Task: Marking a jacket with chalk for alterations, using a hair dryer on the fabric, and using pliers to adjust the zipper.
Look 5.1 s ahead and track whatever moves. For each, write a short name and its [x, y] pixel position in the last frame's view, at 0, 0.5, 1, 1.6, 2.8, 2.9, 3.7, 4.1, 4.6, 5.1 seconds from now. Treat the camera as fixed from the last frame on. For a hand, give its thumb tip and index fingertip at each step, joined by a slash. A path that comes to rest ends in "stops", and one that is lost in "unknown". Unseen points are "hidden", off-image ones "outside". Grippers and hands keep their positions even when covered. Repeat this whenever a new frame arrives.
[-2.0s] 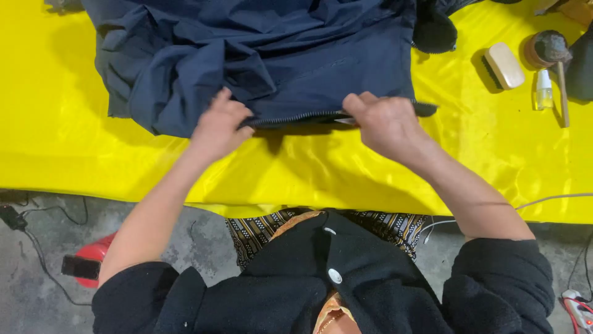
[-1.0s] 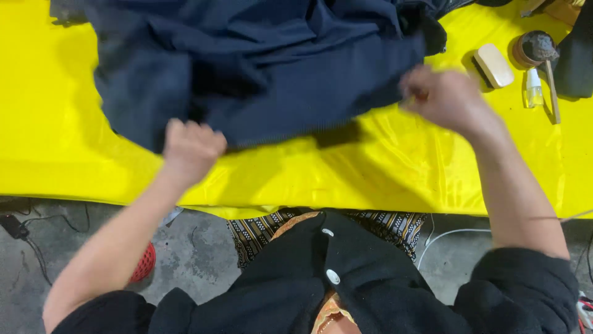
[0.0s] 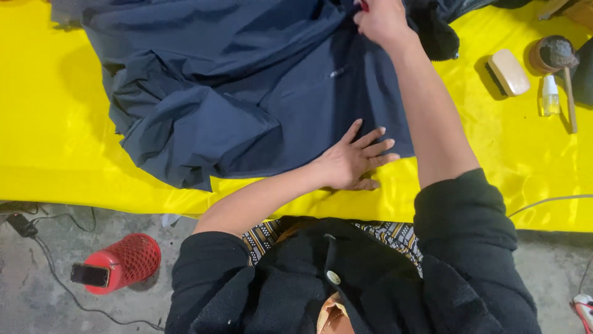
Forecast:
red thread snips: [363, 6] [423, 52] [429, 52] [449, 100] [489, 108] stops
wooden stick with cloth chalk pad: [566, 78] [566, 78] [566, 78] [566, 78] [566, 78] [566, 78] [585, 71] [413, 132] [458, 122] [457, 140]
left hand: [380, 188]/[398, 157] [382, 194]/[398, 169] [380, 193]/[400, 165] [376, 147]/[381, 119] [320, 108]/[302, 81] [322, 111]/[306, 80] [392, 208]/[396, 169] [398, 209]/[398, 171] [397, 208]/[400, 175] [399, 208]/[401, 175]
right hand: [360, 17]/[358, 13] [392, 44]/[384, 33] [403, 49]/[397, 42] [441, 104]/[444, 89] [381, 79]/[380, 58] [427, 57]/[433, 35] [568, 44]/[567, 30] [380, 140]/[370, 134] [422, 124]/[411, 115] [415, 151]/[405, 142]

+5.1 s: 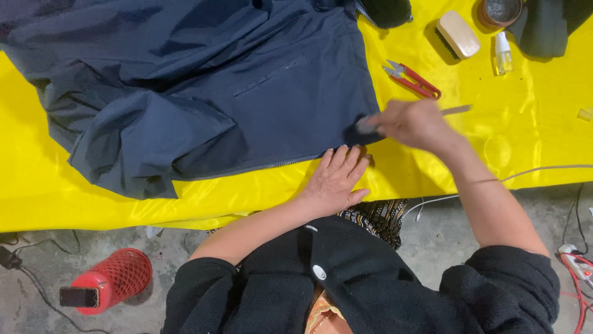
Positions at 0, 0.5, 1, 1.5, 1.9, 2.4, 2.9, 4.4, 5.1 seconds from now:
wooden stick with cloth chalk pad: [410, 118] [386, 102] [383, 56] [381, 35] [367, 37] [346, 50] [339, 54] [349, 117] [380, 123]
right hand: [377, 132]/[367, 124] [361, 109]/[347, 105] [361, 45]/[352, 41] [357, 18]/[351, 11] [343, 23]/[336, 14] [324, 36]/[316, 27] [315, 44]/[304, 32] [319, 125]/[307, 120] [352, 128]/[342, 119]

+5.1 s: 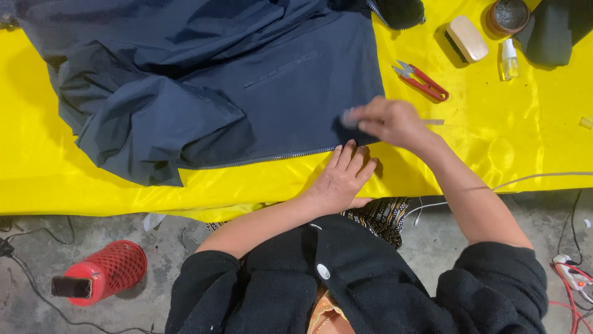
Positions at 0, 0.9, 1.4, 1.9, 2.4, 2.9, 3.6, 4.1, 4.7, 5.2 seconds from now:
wooden stick with cloth chalk pad: [389, 120] [384, 93] [370, 56] [370, 40] [373, 55] [398, 80] [418, 68] [378, 55] [374, 33] [413, 28]
right hand: [360, 125]/[350, 116] [357, 94]/[348, 84] [347, 42]/[341, 30] [355, 24]/[346, 11] [347, 44]/[336, 37] [368, 84]/[359, 74] [384, 64]/[379, 56] [348, 52]/[337, 43] [355, 14]/[348, 4] [389, 21]/[380, 8]

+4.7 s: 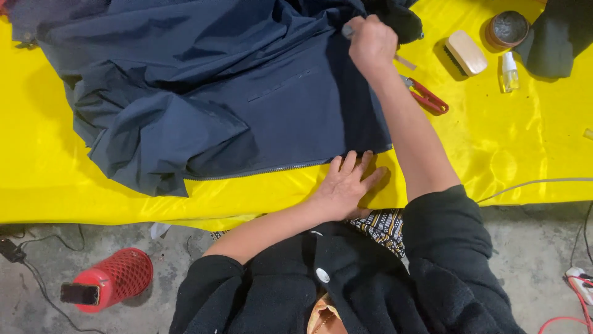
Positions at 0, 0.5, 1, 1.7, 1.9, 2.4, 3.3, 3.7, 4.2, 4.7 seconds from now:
wooden stick with cloth chalk pad: [375, 47] [414, 40] [525, 45] [396, 55] [356, 70] [356, 52] [367, 85] [379, 115] [414, 108] [429, 110]
right hand: [357, 30]/[350, 21] [389, 36]/[381, 25] [513, 30]/[511, 17] [373, 44]/[365, 33] [322, 66]/[313, 54] [337, 43]/[328, 36] [336, 85]/[328, 80] [351, 125]/[339, 118] [380, 112]/[369, 103] [389, 120]/[378, 110]

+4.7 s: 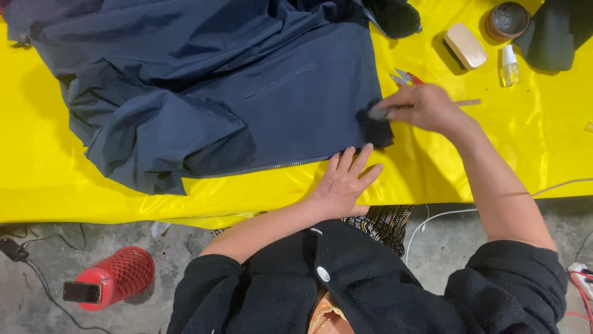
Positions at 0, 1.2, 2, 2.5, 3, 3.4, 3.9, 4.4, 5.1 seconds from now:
wooden stick with cloth chalk pad: [421, 108] [426, 40] [514, 43] stops
small clear spray bottle: [509, 66] [509, 66] [506, 60] [391, 86] [343, 63] [322, 78] [363, 56] [387, 81] [356, 81]
right hand: [385, 117]/[374, 107] [402, 29]/[395, 20] [495, 60]/[524, 49] [385, 91]/[385, 54] [341, 61]/[334, 43] [320, 90]/[315, 77] [358, 56]/[357, 45] [380, 91]/[383, 52] [349, 90]/[346, 73]

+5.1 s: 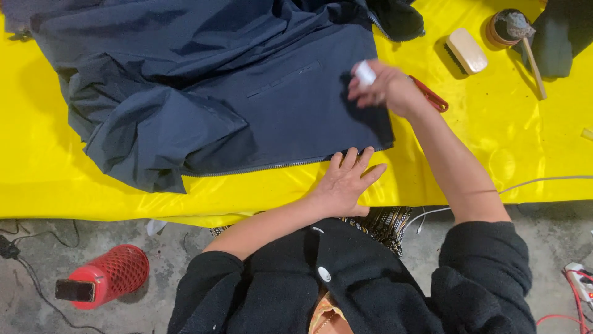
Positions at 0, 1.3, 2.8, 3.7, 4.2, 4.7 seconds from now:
small clear spray bottle: [366, 80] [326, 44] [331, 32] [320, 111] [322, 85] [381, 110]
right hand: [355, 90]/[351, 73] [314, 44]/[313, 21] [320, 32]/[324, 21] [320, 120]/[303, 104] [319, 99]/[310, 71] [374, 119]/[364, 98]

